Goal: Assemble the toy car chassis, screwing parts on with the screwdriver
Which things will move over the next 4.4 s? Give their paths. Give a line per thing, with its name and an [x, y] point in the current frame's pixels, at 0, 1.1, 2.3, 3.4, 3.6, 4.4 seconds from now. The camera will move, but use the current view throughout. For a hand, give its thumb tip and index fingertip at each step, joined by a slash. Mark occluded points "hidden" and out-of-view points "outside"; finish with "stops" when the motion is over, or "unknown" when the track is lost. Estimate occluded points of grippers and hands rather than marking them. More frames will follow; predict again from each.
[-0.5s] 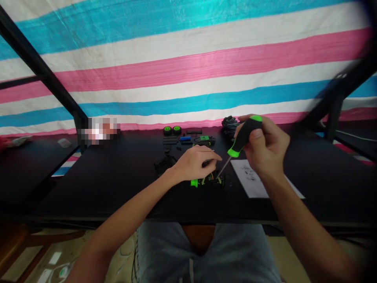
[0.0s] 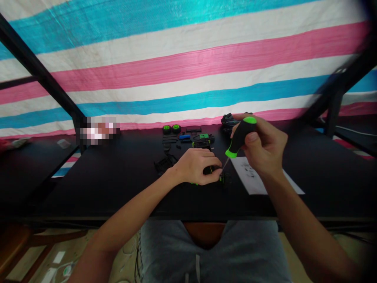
green and black screwdriver: [237, 141] [226, 144] [230, 142] [227, 144] [229, 144] [230, 149]
left hand: [221, 170]/[220, 170] [227, 178]/[219, 174] [223, 170]/[217, 171] [216, 166]/[218, 171] [218, 168]/[218, 173] [220, 169]/[222, 170]
right hand: [247, 133]/[233, 118] [226, 143]/[216, 124] [235, 133]/[219, 121] [233, 136]/[217, 122] [234, 138]/[219, 121] [230, 149]/[223, 130]

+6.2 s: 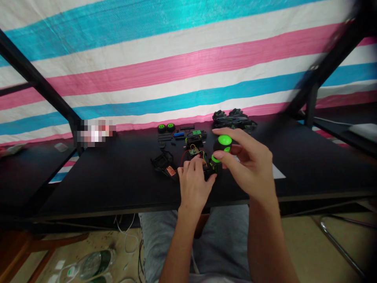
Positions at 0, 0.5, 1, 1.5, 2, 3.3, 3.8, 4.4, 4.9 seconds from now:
green and black screwdriver: [220, 150] [221, 158] [222, 164] [227, 161] [229, 165] [218, 153] stops
left hand: [211, 174]/[205, 163] [208, 179]/[206, 166] [208, 181]/[207, 167] [208, 181]/[206, 165] [210, 179]/[207, 164] [205, 173]/[215, 173] [208, 174]/[216, 174] [210, 174]/[216, 174] [214, 174]/[216, 171]
right hand: [211, 154]/[209, 134] [212, 162]/[212, 138] [214, 169]/[215, 144] [221, 165]/[224, 140] [223, 171]/[230, 146] [212, 157]/[206, 134] [209, 157]/[206, 137] [210, 157]/[205, 138] [212, 158]/[205, 138]

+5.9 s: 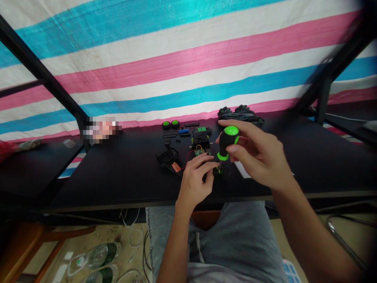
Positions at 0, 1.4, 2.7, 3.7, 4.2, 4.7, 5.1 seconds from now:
green and black screwdriver: [226, 144] [224, 147] [227, 146] [232, 144] [232, 144] stops
left hand: [210, 169]/[221, 167] [220, 173]/[220, 167] [219, 174]/[220, 167] stops
right hand: [223, 147]/[216, 123] [215, 156]/[215, 134] [228, 147]/[218, 134] [237, 142]/[227, 129] [234, 143]/[226, 127] [229, 146]/[228, 128] [240, 145]/[240, 123]

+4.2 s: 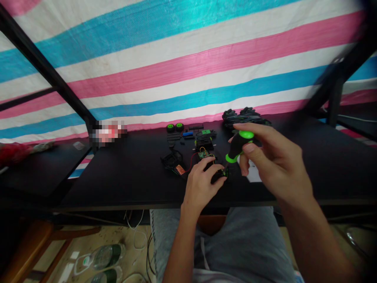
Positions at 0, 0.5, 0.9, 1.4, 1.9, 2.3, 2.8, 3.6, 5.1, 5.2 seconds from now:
green and black screwdriver: [237, 147] [238, 150] [239, 149] [240, 150] [234, 149] [232, 151] [223, 153] [230, 151] [232, 150] [234, 151]
right hand: [239, 146]/[231, 130] [234, 149]/[233, 131] [245, 148]/[245, 126] [242, 151]/[244, 130] [234, 149]/[231, 129] [232, 151]/[226, 133] [225, 155]/[213, 140] [227, 150]/[220, 139] [232, 147]/[222, 137] [229, 150]/[222, 139]

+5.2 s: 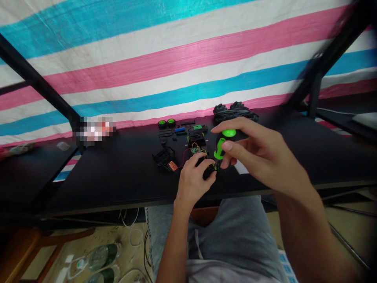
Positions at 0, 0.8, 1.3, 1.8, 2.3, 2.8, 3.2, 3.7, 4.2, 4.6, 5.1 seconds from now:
right hand: [217, 145]/[210, 134] [213, 143]/[205, 133] [220, 142]/[209, 129] [219, 146]/[215, 137] [222, 146]/[215, 138] [226, 142]/[215, 136] [226, 145]/[219, 136] [228, 142]/[216, 131] [232, 135]/[217, 129] [225, 144]/[215, 136] [224, 141]/[215, 133]

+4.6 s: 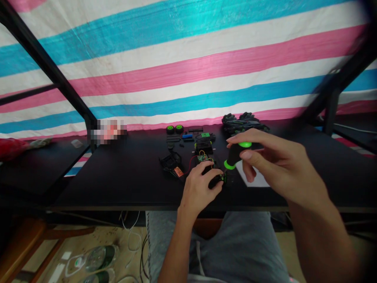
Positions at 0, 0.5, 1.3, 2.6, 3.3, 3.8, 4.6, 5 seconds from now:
right hand: [236, 154]/[226, 146] [236, 152]/[227, 143] [238, 150]/[231, 135] [230, 154]/[226, 141] [234, 151]/[225, 139] [233, 153]/[223, 138] [233, 155]/[229, 144] [233, 159]/[225, 147]

